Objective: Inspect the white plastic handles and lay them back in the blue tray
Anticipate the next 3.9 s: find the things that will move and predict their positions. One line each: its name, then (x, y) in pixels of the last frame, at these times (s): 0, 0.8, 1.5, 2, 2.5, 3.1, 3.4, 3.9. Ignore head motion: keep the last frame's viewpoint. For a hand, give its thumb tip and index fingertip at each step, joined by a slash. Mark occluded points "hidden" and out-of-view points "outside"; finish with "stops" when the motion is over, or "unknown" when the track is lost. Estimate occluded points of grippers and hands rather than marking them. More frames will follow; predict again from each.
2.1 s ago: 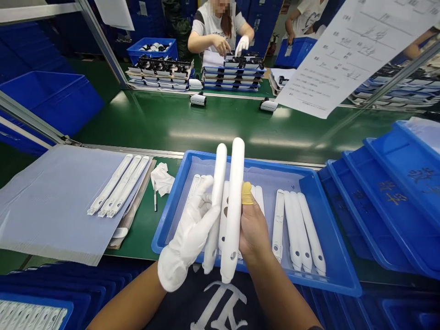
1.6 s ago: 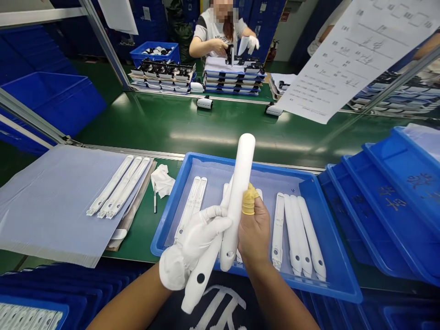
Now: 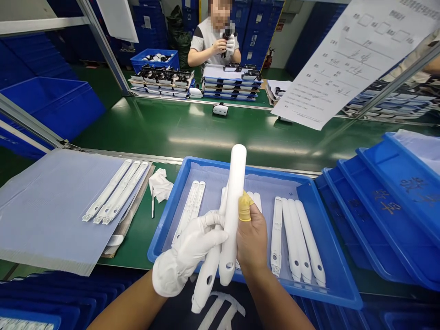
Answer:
white plastic handle: hidden hidden (236, 232) (263, 220) hidden hidden hidden hidden
left hand: (234, 227)/(230, 227) (219, 211)/(214, 188) (221, 208)/(222, 186) (232, 245)/(234, 214) (215, 224)/(212, 204) (213, 223)/(222, 207) (213, 213)/(209, 203) (206, 190)/(201, 169)
right hand: (239, 192)/(228, 186) (247, 193)/(235, 201) (239, 190)/(224, 194) (251, 217)/(241, 212) (249, 208)/(240, 198) (238, 221)/(234, 207) (227, 232)/(228, 216) (234, 235)/(231, 218)

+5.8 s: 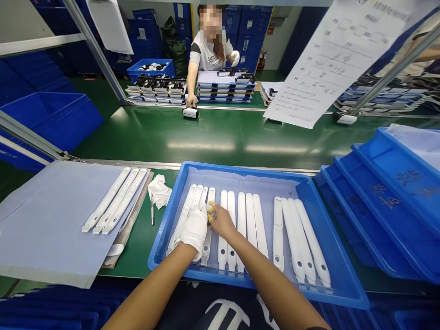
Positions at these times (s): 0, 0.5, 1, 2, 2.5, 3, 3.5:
white plastic handle: (223, 230) (224, 231) (202, 235) (204, 240) (194, 229) (211, 241) (225, 251)
white plastic handle: (232, 230) (233, 231) (230, 232) (238, 239) hidden hidden (271, 228)
right hand: (208, 212)/(209, 207) (232, 219)/(231, 212) (227, 224)/(227, 210) (229, 235)/(209, 235) unknown

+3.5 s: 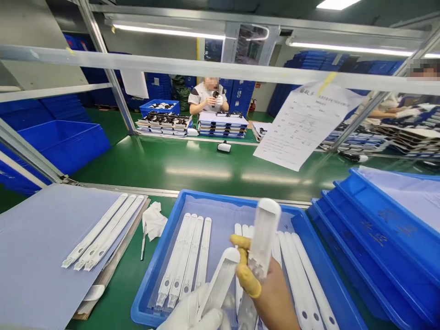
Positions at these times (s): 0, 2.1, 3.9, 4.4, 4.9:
white plastic handle: (217, 293) (195, 260) (198, 266) (195, 266) (220, 299)
white plastic handle: (258, 264) (226, 292) hidden hidden (246, 269)
left hand: (221, 310)/(231, 308) (219, 240)/(219, 233) (221, 253)/(231, 250) (212, 256)/(223, 253) (220, 284)/(224, 274)
right hand: (234, 261)/(229, 248) (203, 286)/(200, 305) unknown

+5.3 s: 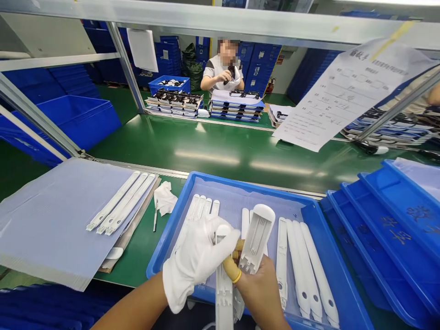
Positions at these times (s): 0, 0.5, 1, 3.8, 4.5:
white plastic handle: (224, 282) (225, 277) (222, 282) (225, 252) (214, 235)
white plastic handle: (252, 259) (250, 256) (249, 262) (238, 256) (236, 242)
right hand: (215, 247)/(217, 250) (218, 244)/(217, 243) (219, 247)/(218, 253) (248, 196)/(234, 219) (246, 197)/(233, 209)

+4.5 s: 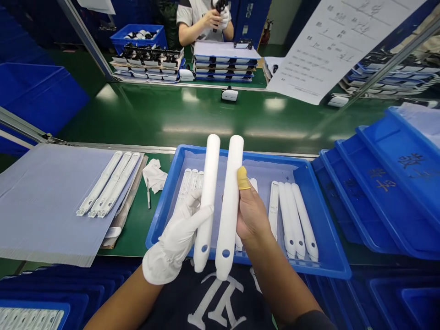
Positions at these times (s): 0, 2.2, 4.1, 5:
white plastic handle: (207, 204) hidden (223, 212) (216, 188)
white plastic handle: (230, 207) (256, 210) (233, 213) (218, 178)
white plastic handle: (238, 190) (238, 190) (238, 190) (221, 213)
white plastic handle: (246, 178) (246, 178) (246, 178) (253, 215)
right hand: (239, 160)/(226, 176) (256, 173)/(243, 186) (241, 198)/(235, 188) (246, 208)/(243, 199)

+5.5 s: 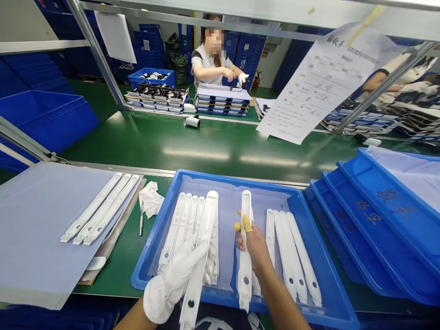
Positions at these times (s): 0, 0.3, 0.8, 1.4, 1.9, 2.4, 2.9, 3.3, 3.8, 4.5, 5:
white plastic handle: (200, 259) (208, 250) (214, 257) (222, 267) (218, 281) (220, 273) (219, 277) stops
white plastic handle: (245, 249) (237, 252) (245, 249) (255, 245) (248, 252) (251, 246) (245, 248) stops
left hand: (212, 238)/(213, 255) (209, 259)/(220, 258) unknown
right hand: (243, 214)/(232, 222) (240, 248)/(209, 249) unknown

